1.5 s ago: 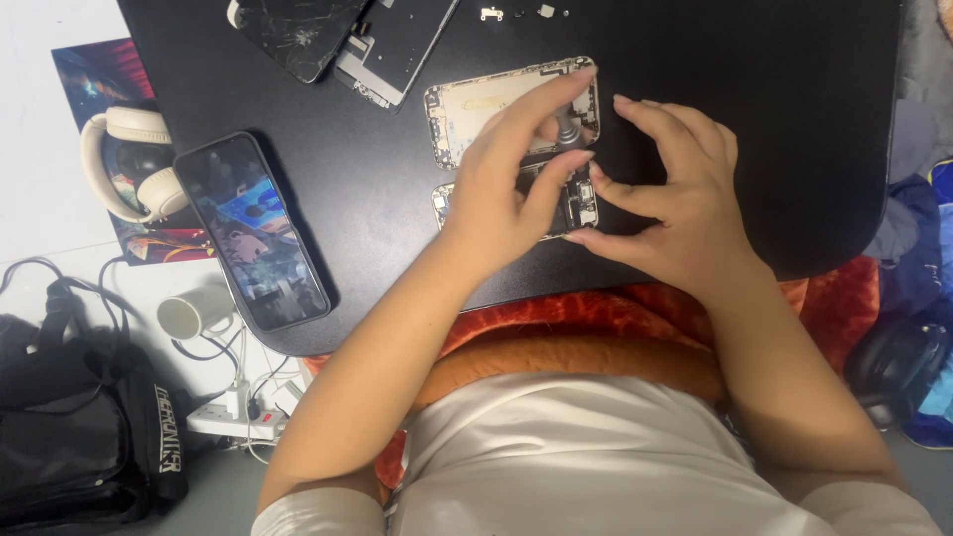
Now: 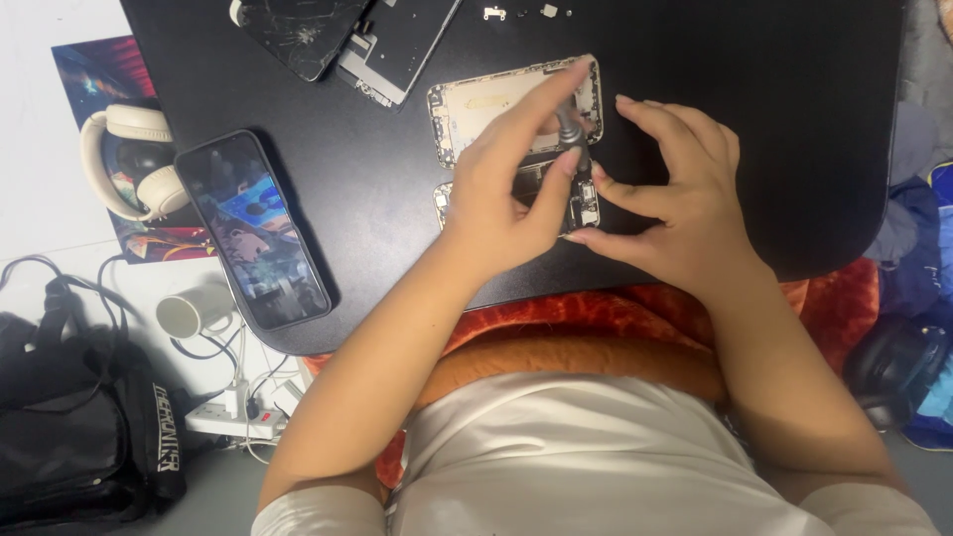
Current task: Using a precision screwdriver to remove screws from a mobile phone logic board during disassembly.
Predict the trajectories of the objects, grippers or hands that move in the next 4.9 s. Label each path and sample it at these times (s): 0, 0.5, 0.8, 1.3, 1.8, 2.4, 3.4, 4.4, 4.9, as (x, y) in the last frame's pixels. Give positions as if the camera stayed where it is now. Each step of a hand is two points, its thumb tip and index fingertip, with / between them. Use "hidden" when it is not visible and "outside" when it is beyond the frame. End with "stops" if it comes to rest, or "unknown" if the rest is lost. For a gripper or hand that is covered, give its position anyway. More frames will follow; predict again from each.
gray precision screwdriver: (572, 134) (576, 139) (577, 141) (569, 134) (569, 132) (464, 186) hidden (384, 417) (289, 457)
opened phone with battery and logic board: (521, 199) (526, 202) (527, 200) (522, 199) (522, 200) (528, 206) (511, 225) (522, 369) (521, 440)
left hand: (567, 150)/(579, 71) (562, 167)/(592, 85) (576, 158)/(597, 91) (571, 150)/(581, 79) (573, 151)/(583, 82) (473, 193)/(460, 142) (504, 285)/(454, 210) (487, 463)/(441, 291) (320, 451)/(309, 399)
right hand: (568, 231)/(593, 190) (568, 227)/(591, 187) (569, 229)/(595, 189) (568, 232)/(594, 185) (568, 232)/(594, 185) (572, 234)/(602, 178) (572, 274)/(576, 201) (646, 341)/(593, 314) (648, 390)/(596, 361)

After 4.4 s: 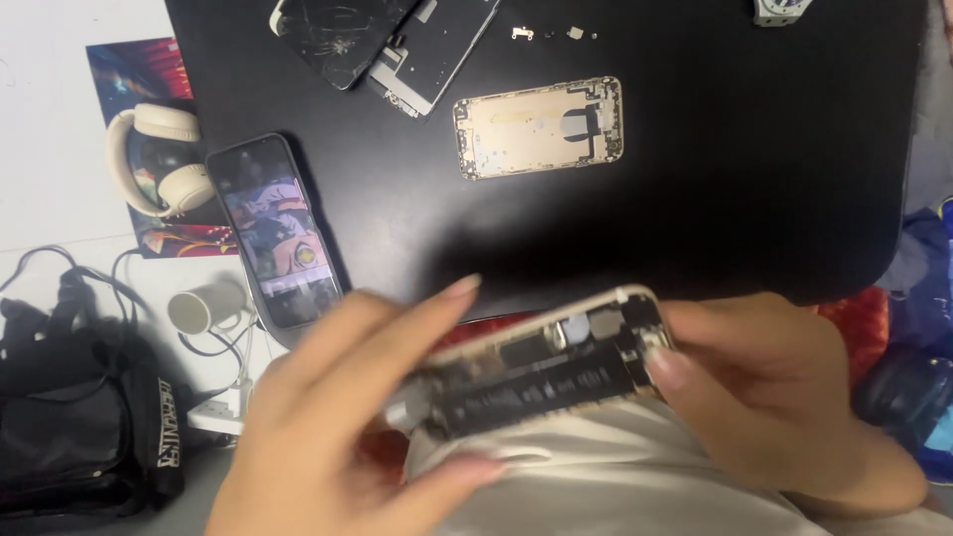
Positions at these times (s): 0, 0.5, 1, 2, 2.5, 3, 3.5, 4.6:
gray precision screwdriver: (405, 408) (311, 442) (481, 464) (470, 434) (505, 422) (527, 443) (493, 426) (405, 414)
opened phone with battery and logic board: (536, 371) (534, 440) (530, 388) (529, 374) (560, 333) (572, 305) (494, 399) (490, 422)
left hand: (503, 459)/(464, 288) (342, 438)/(333, 387) (452, 493)/(449, 471) (448, 466)/(466, 438) (518, 511)/(510, 455) (431, 431)/(436, 352) (423, 508)/(506, 339) unknown
right hand: (661, 348)/(609, 320) (662, 395)/(611, 366) (623, 391)/(585, 347) (616, 375)/(583, 330) (585, 361)/(543, 337) (594, 364)/(567, 318) (592, 368)/(569, 388) (603, 378)/(629, 417)

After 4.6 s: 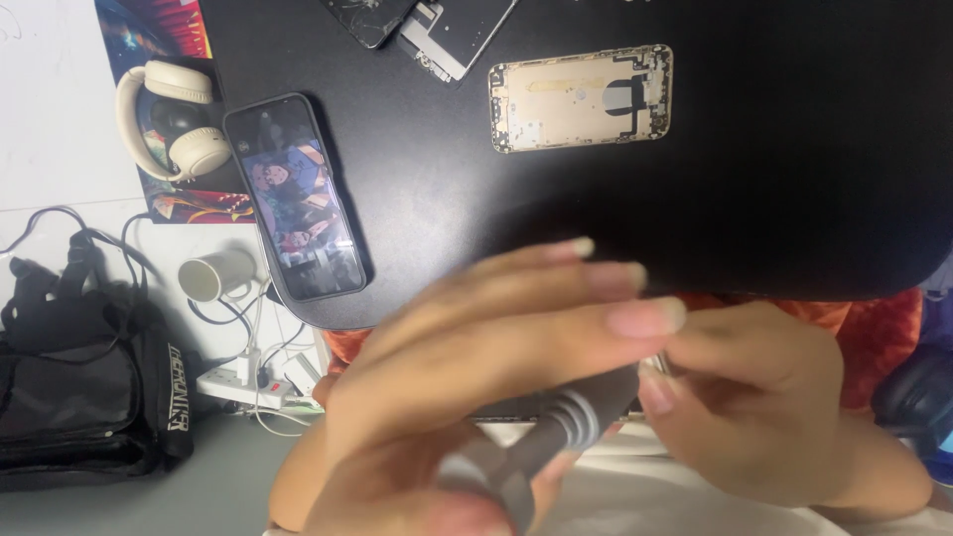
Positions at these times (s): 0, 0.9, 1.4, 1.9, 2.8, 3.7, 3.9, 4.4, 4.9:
gray precision screwdriver: hidden (541, 364) (651, 223) (625, 149) (668, 145) (633, 183) (640, 194) (649, 182) (649, 175)
opened phone with battery and logic board: (521, 406) (621, 391) (492, 248) (503, 226) (511, 209) (509, 202) (508, 201) (576, 220) (579, 219)
right hand: (648, 367)/(670, 409) (645, 381)/(614, 367) (616, 257)/(595, 252) (622, 248)/(620, 197) (623, 253)/(659, 233) (621, 233)/(672, 247) (629, 234)/(665, 237) (617, 244)/(646, 213) (618, 243)/(644, 211)

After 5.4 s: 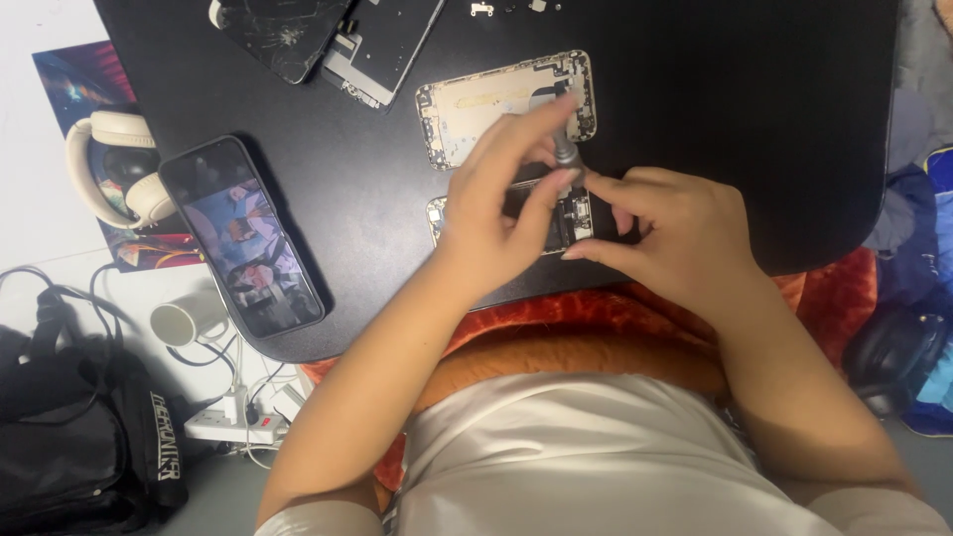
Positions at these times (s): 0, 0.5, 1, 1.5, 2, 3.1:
gray precision screwdriver: (567, 153) (571, 159) (573, 160) (585, 178) (590, 167) (600, 175)
opened phone with battery and logic board: (515, 217) (515, 218) (517, 216) (452, 230) stops
left hand: (567, 165)/(573, 107) (569, 170)/(584, 116) (566, 168)/(587, 118) (624, 204)/(617, 130) (592, 179)/(625, 122) (578, 199)/(630, 182)
right hand: (568, 250)/(577, 189) (565, 250)/(574, 190) (567, 250)/(574, 188) (577, 239)/(603, 232) (569, 248)/(582, 209) (563, 248)/(631, 238)

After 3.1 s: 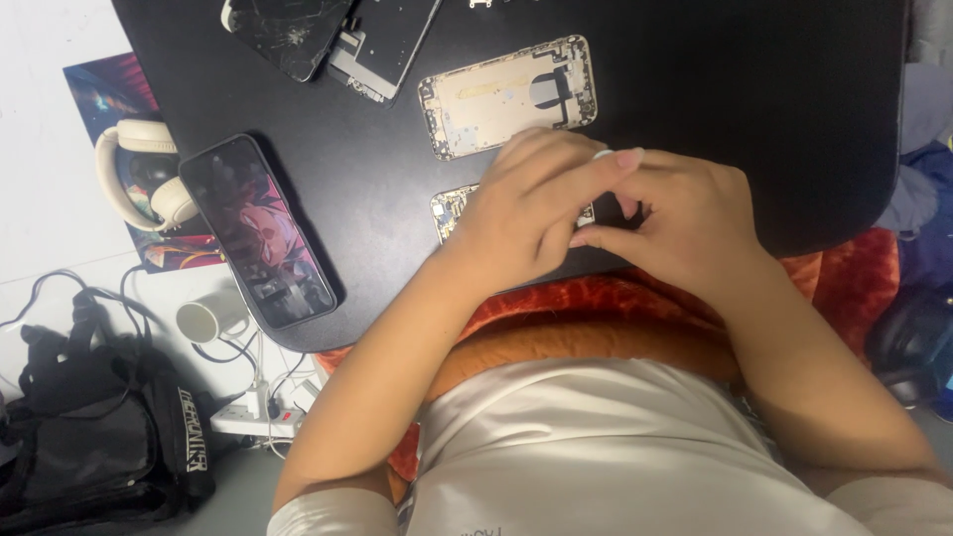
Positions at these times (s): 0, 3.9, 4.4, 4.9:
gray precision screwdriver: (602, 156) (456, 74) (433, 77) (431, 83)
opened phone with battery and logic board: (459, 213) (530, 219) stops
left hand: (580, 181)/(631, 161) (481, 92)/(420, 29) (466, 91)/(374, 36) (458, 90)/(372, 28)

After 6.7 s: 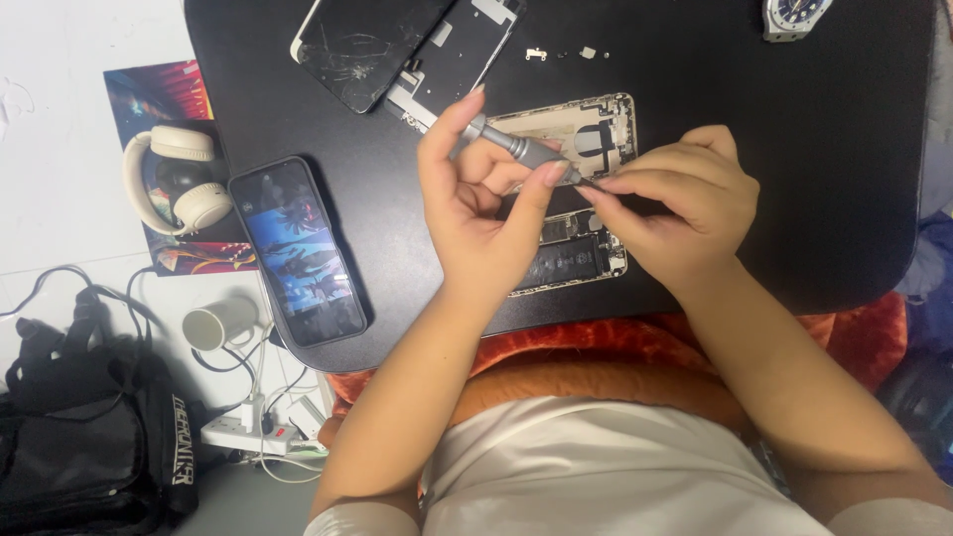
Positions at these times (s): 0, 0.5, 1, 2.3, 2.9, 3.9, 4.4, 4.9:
gray precision screwdriver: (523, 149) (522, 148) (520, 147) (552, 164) (613, 212) (636, 241) (648, 256) (629, 251)
opened phone with battery and logic board: (557, 252) (557, 252) (557, 252) (557, 252) (562, 249) (491, 244) (527, 249) (515, 251)
left hand: (556, 169)/(477, 103) (554, 169)/(477, 101) (553, 168)/(474, 101) (593, 198)/(529, 123) (627, 233)/(616, 176) (618, 246)/(658, 226) (664, 267)/(657, 253) (634, 239)/(671, 249)
right hand: (579, 173)/(606, 187) (578, 174)/(605, 186) (575, 178)/(603, 186) (619, 269)/(634, 194) (597, 278)/(627, 214) (607, 262)/(648, 229) (621, 250)/(616, 208) (625, 240)/(626, 217)

